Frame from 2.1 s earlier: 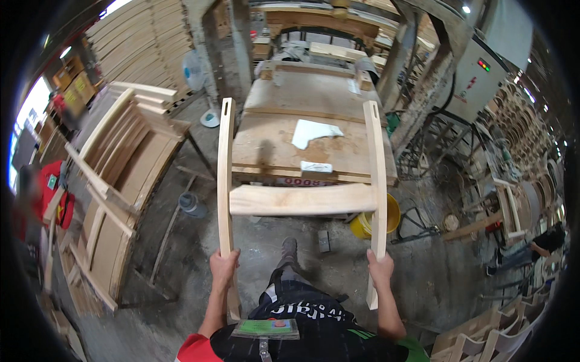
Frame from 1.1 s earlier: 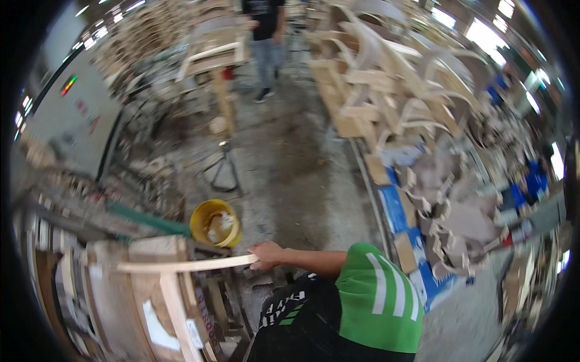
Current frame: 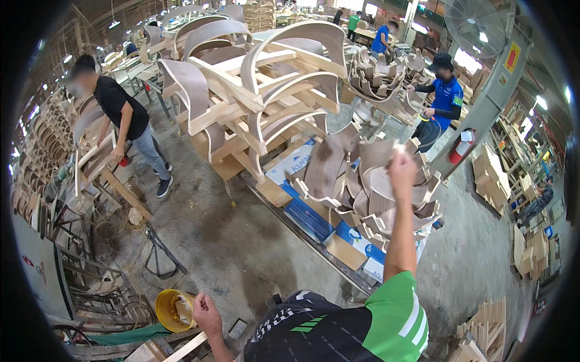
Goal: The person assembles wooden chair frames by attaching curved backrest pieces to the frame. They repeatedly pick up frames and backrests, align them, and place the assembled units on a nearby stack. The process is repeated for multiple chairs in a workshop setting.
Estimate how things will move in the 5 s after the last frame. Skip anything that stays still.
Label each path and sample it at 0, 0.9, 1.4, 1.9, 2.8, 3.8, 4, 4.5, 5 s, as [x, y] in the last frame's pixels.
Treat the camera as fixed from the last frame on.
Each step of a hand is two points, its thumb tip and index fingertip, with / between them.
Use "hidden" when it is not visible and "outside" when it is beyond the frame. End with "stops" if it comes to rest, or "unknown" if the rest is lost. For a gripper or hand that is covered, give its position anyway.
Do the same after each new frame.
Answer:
light wooden H-shaped chair frame: [186, 348] [186, 348] [186, 348] [186, 348] [186, 348] [186, 348] [186, 348] outside outside
curved brown plywood backrest: [376, 163] [201, 183] [165, 250] outside hidden hidden hidden hidden hidden
left hand: [207, 297]/[203, 294] [219, 264]/[219, 263] [182, 333]/[166, 326] outside unknown
right hand: [393, 151]/[392, 161] [303, 130]/[274, 131] [228, 209]/[224, 191] [163, 301]/[154, 298] unknown

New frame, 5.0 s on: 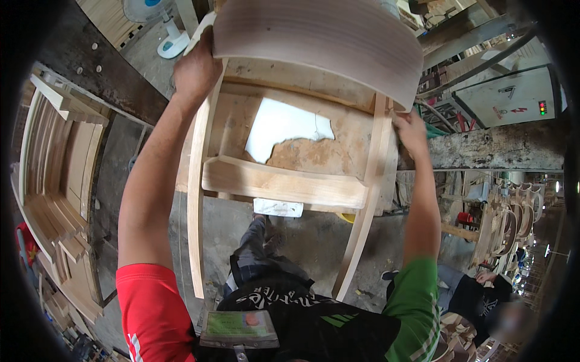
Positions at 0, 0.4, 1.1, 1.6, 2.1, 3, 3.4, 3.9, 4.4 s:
light wooden H-shaped chair frame: [285, 183] [285, 185] [280, 171] [301, 116] [296, 85] [298, 65] stops
curved brown plywood backrest: [322, 41] [309, 37] [316, 40] outside outside outside outside outside outside
left hand: [213, 47]/[213, 25] [210, 55]/[208, 31] [183, 243]/[189, 247] [197, 227]/[207, 229] [187, 186]/[198, 193] [190, 145]/[199, 158] stops
right hand: [403, 110]/[407, 101] [405, 59]/[424, 46] [340, 268]/[341, 265] [364, 225]/[361, 228] [361, 201]/[359, 201] [363, 177]/[368, 173] [363, 178]/[368, 173] [365, 179]/[368, 178] [368, 180]/[371, 178]

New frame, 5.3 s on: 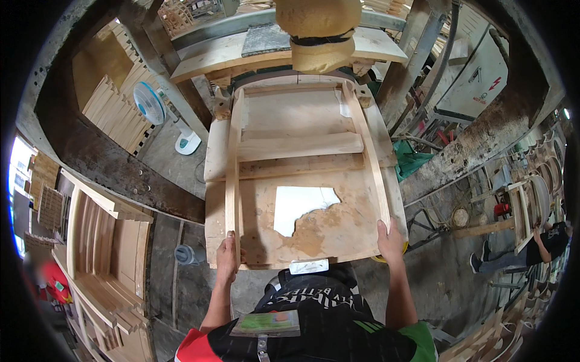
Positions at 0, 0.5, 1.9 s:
curved brown plywood backrest: [290, 76] [292, 77] [309, 73]
right hand: [381, 222]/[387, 217] [377, 225]/[382, 219] [381, 222]/[375, 225]

